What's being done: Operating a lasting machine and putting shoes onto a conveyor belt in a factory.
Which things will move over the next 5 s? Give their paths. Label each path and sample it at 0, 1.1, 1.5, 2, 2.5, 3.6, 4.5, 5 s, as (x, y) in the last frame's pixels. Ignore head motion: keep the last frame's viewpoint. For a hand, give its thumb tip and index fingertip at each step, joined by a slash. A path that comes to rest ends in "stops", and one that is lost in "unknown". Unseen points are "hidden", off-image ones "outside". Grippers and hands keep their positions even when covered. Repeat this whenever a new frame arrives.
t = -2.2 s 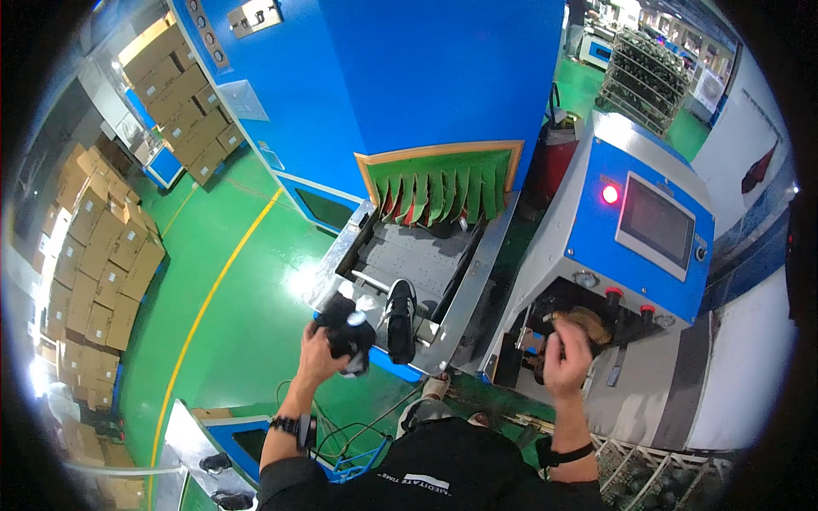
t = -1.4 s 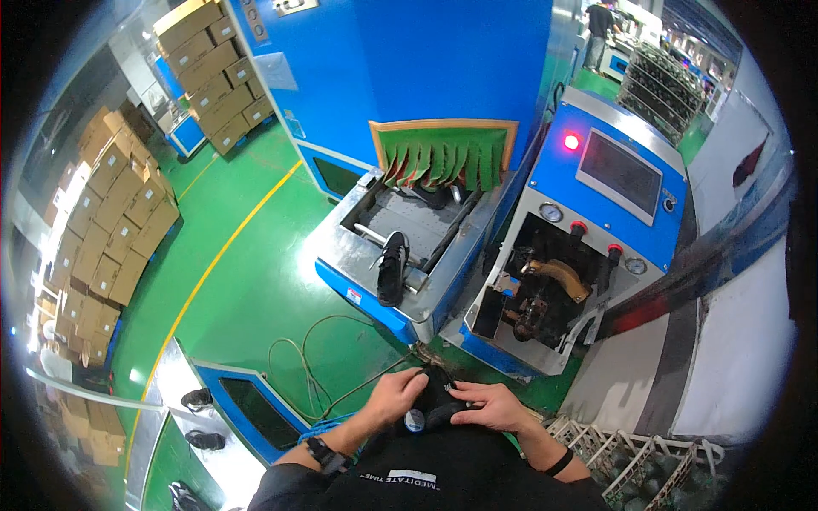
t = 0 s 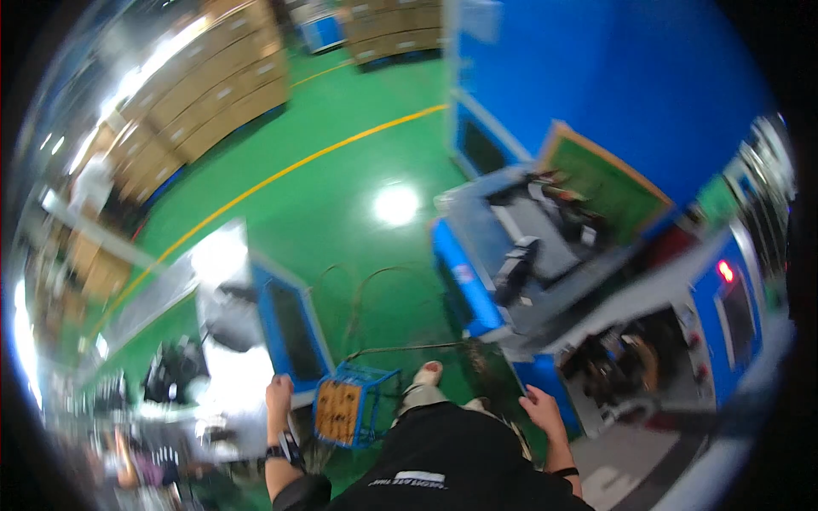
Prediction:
black sneaker with white markings: (515, 271) (511, 259) (490, 240) stops
black sneaker with white markings: (569, 216) (569, 216) (569, 216) (566, 224) (591, 256) (609, 443) (613, 391) (633, 391)
green shoe last: hidden hidden hidden (563, 224) (577, 247) hidden hidden (654, 376)
left hand: (288, 381)/(290, 387) (517, 253)/(504, 248) (481, 259)/(466, 252) (551, 220)/(565, 208) (580, 260)/(573, 249) (593, 410)/(579, 409) (585, 365)/(585, 367) (586, 363)/(571, 376)
right hand: (522, 400)/(530, 386) (641, 385)/(641, 382) (699, 291)/(711, 282) (693, 293)/(708, 291) (691, 288)/(707, 285) (618, 444)/(628, 435) (628, 378)/(655, 374) (607, 394)/(639, 399)

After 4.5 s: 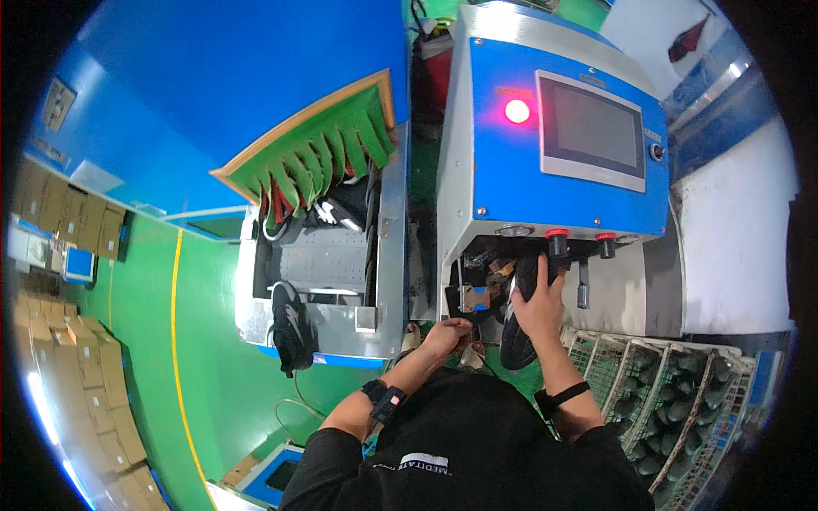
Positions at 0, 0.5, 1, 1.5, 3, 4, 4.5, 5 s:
black sneaker with white markings: (521, 313) (522, 318) (469, 388) (469, 362) (481, 393) (346, 330) (334, 320) (334, 320)
black sneaker with white markings: (337, 212) (337, 212) (337, 212) (337, 212) (337, 212) (337, 212) (328, 221) (381, 288)
green shoe last: hidden (544, 284) (526, 328) (588, 390) hidden hidden hidden hidden
left hand: (470, 324)/(472, 328) (466, 333)/(470, 347) (474, 362)/(476, 375) (487, 369)/(479, 358) (494, 414)/(476, 394) (331, 310)/(329, 310) (359, 227)/(327, 233) (402, 363)/(368, 324)
right hand: (521, 292)/(546, 255) (512, 352)/(549, 329) (520, 370)/(539, 348) (584, 422)/(579, 404) (620, 412)/(616, 409) (516, 203)/(529, 164) (514, 220)/(532, 181) (433, 339)/(471, 267)

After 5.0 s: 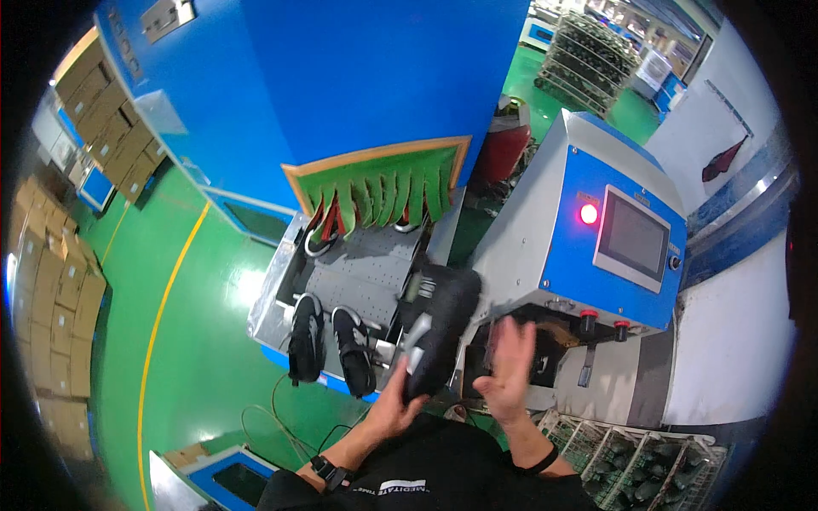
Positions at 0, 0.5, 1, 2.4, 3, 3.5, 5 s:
black sneaker with white markings: (305, 339) (305, 339) (305, 339) (305, 339) (289, 328) stops
black sneaker with white markings: (435, 326) (537, 432) (574, 411) (549, 381) (544, 418) (537, 427) (550, 385)
green shoe last: (415, 289) (497, 420) (543, 387) hidden (526, 385) (520, 400) (559, 348)
left hand: (424, 398)/(404, 355) (508, 463)/(506, 399) (531, 424)/(526, 404) (346, 400)/(330, 398) (292, 362)/(281, 361) (425, 396)/(424, 391) (504, 388)/(500, 395)
right hand: (483, 376)/(522, 325) (523, 476)/(553, 406) (550, 459)/(605, 406) (543, 361)/(570, 331) (558, 409)/(562, 383) (548, 424)/(560, 394) (530, 400)/(566, 379)

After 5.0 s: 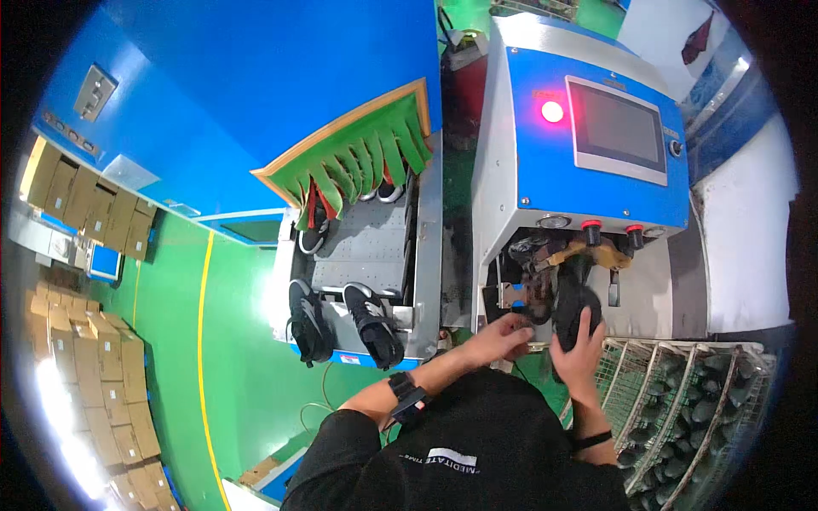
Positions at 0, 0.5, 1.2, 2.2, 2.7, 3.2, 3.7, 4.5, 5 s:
black sneaker with white markings: (575, 313) (528, 411) (547, 393) (400, 350) (332, 313) (334, 316) stops
black sneaker with white markings: (313, 233) (313, 233) (313, 233) (313, 233) (313, 233) (311, 233) (327, 221) (373, 236) (559, 343)
green shoe last: (575, 270) (560, 324) (609, 403) hidden hidden hidden hidden hidden hidden
green shoe last: hidden hidden hidden hidden hidden hidden hidden (347, 244) (520, 328)
left hand: (525, 326)/(525, 334) (527, 372)/(530, 384) (550, 398)/(542, 374) (368, 381)/(371, 363) (353, 353)/(342, 354) (325, 218)/(317, 208) (337, 227)/(322, 225) (366, 265)/(343, 242) (542, 402)/(528, 336)
right hand: (558, 333)/(590, 302) (554, 376)/(582, 356) (606, 429)/(598, 422) (588, 355)/(587, 364) (579, 218)/(592, 189) (536, 209)/(554, 175) (533, 214)/(551, 178) (519, 216)/(534, 175) (582, 360)/(553, 313)

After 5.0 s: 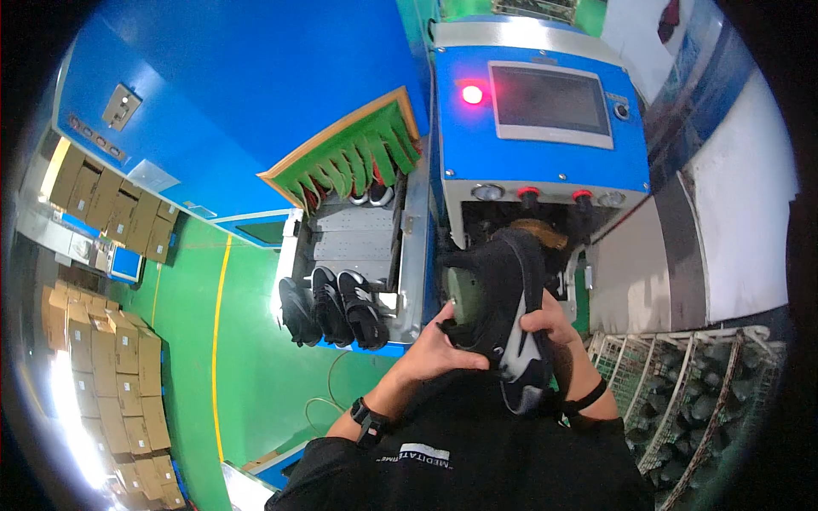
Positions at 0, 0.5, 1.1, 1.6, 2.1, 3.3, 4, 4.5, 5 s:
black sneaker with white markings: (509, 313) (564, 346) (537, 288) (533, 288) (513, 362) (534, 387) (455, 357) (491, 354) (498, 362)
green shoe last: (464, 294) (543, 303) hidden hidden (535, 296) (623, 452) hidden hidden hidden
left hand: (483, 366)/(478, 305) (516, 386)/(495, 396) (485, 308)/(486, 316) (479, 303)/(482, 314) (493, 313)/(512, 350) (545, 382)/(522, 370) (430, 352)/(440, 349) (485, 349)/(484, 341) (493, 357)/(491, 349)
right hand: (529, 328)/(505, 284) (574, 334)/(561, 316) (525, 280)/(546, 237) (529, 275)/(558, 236) (507, 386)/(514, 354) (617, 460)/(623, 446) (619, 429)/(616, 429) (641, 454)/(642, 446) (632, 452)/(636, 443)

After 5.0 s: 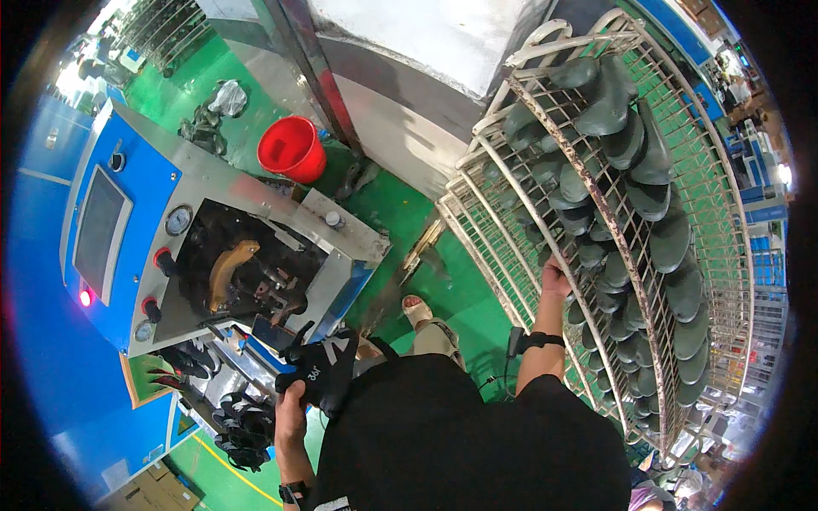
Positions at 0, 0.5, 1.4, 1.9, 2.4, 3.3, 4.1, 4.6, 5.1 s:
black sneaker with white markings: (251, 414) (251, 414) (251, 414) (251, 414) (251, 414) (251, 414) (229, 423) (198, 440) (156, 431)
black sneaker with white markings: (243, 432) (243, 432) (243, 432) (229, 432) (275, 478) hidden hidden hidden hidden
black sneaker with white markings: (322, 370) (311, 373) (238, 422) (228, 420) (287, 469) outside hidden hidden hidden
left hand: (299, 384)/(303, 372) (288, 384)/(297, 377) (264, 439)/(266, 435) (256, 449)/(247, 442) (316, 509)/(310, 488) outside (277, 424)/(272, 428) (250, 438)/(256, 447) (196, 327)/(192, 339)
right hand: (573, 261)/(567, 250) (571, 241)/(558, 234) (368, 304)/(370, 291) (391, 324)/(395, 313) (383, 310)/(382, 303) (345, 320)/(343, 311) (136, 341)/(120, 310) (138, 347)/(121, 311) (151, 347)/(128, 317)

